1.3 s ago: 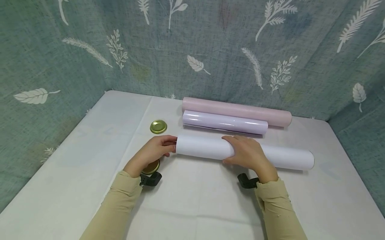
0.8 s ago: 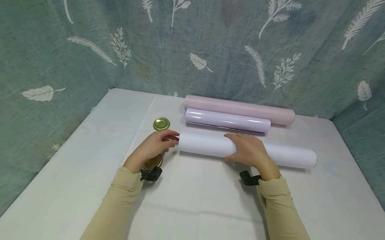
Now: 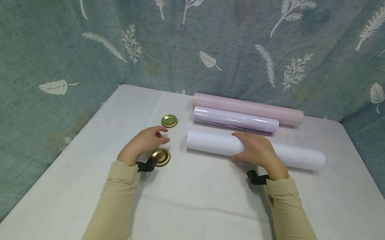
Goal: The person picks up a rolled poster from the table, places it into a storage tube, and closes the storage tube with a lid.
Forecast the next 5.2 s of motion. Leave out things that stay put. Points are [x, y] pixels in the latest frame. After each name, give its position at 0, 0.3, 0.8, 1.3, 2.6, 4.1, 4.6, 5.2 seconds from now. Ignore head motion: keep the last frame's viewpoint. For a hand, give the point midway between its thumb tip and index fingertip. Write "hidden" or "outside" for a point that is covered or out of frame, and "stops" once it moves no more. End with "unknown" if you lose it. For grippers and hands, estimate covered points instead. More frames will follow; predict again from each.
gold metal lid: [161, 157] [160, 157] [168, 156] [175, 152] [172, 139] [184, 137] stops
left hand: [163, 136] [157, 146] [161, 147] [173, 147] [168, 141] [177, 134] [180, 135] [180, 135]

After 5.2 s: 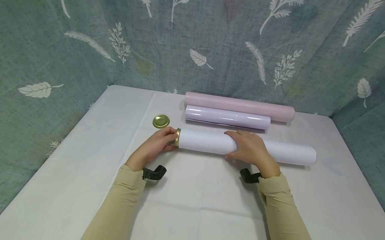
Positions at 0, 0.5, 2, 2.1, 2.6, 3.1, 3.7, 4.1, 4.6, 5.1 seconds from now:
white storage tube: [248, 147] [248, 147] [248, 148] [249, 148] [249, 149] [248, 150] [248, 151] [248, 154] stops
gold metal lid: [177, 138] [178, 138] [177, 139] [177, 139] [178, 141] [176, 142] [175, 143] [175, 144] [173, 148] [173, 149]
right hand: [218, 144] [218, 145] [219, 145] [219, 146] [219, 146] [218, 148] stops

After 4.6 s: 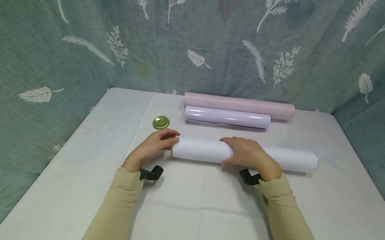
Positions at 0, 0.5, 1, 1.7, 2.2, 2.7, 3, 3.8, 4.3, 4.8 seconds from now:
glossy lavender rolled poster: [227, 117] [227, 117] [227, 117] [227, 117] [227, 117] [227, 117] [225, 119] [218, 124] [209, 121] [206, 121]
pink storage tube: [239, 106] [239, 106] [239, 106] [239, 106] [239, 106] [239, 106] [240, 106] [240, 113] [239, 116] [251, 111]
left hand: [172, 137] [172, 136] [178, 128] [172, 100] [170, 110] [175, 116] [177, 121] [171, 119] [161, 108] [157, 106]
right hand: [214, 152] [214, 150] [216, 148] [224, 138] [221, 130] [224, 108] [233, 105] [233, 113] [226, 116] [237, 112]

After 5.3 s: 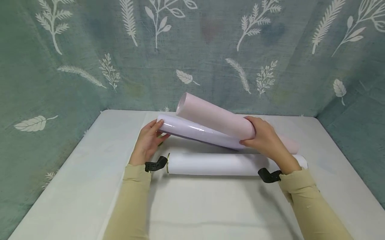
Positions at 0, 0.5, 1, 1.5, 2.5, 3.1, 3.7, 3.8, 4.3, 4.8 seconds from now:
glossy lavender rolled poster: [203, 133] [201, 133] [189, 126] [178, 115] [155, 109] [158, 116] [159, 118] [159, 118] [159, 122] [165, 123]
pink storage tube: [244, 128] [240, 134] [241, 136] [250, 136] [266, 134] [267, 135] [266, 136] stops
left hand: [157, 120] [152, 123] [140, 120] [126, 117] [101, 117] [107, 115] [110, 113] [109, 113] [107, 114] [114, 113]
right hand: [233, 130] [233, 135] [234, 138] [242, 138] [257, 135] [257, 136] [254, 137] stops

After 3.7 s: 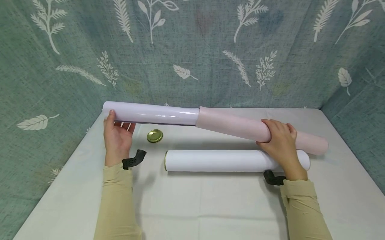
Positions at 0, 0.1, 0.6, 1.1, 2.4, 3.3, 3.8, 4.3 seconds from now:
glossy lavender rolled poster: [153, 114] [153, 114] [154, 119] [161, 119] [172, 119] [178, 119] [178, 119] [183, 120]
left hand: [107, 110] [106, 110] [104, 112] [111, 111] [123, 108] [128, 106] [128, 106] [132, 107]

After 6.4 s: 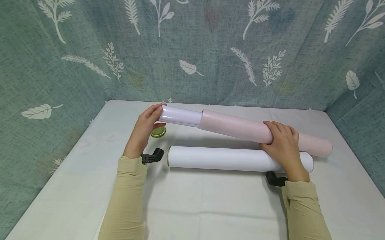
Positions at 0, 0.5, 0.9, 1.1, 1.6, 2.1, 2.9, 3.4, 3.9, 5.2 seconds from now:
left hand: [157, 107] [158, 108] [159, 108] [160, 108] [161, 109] [162, 109] [165, 111] [168, 112] [170, 114] [176, 116]

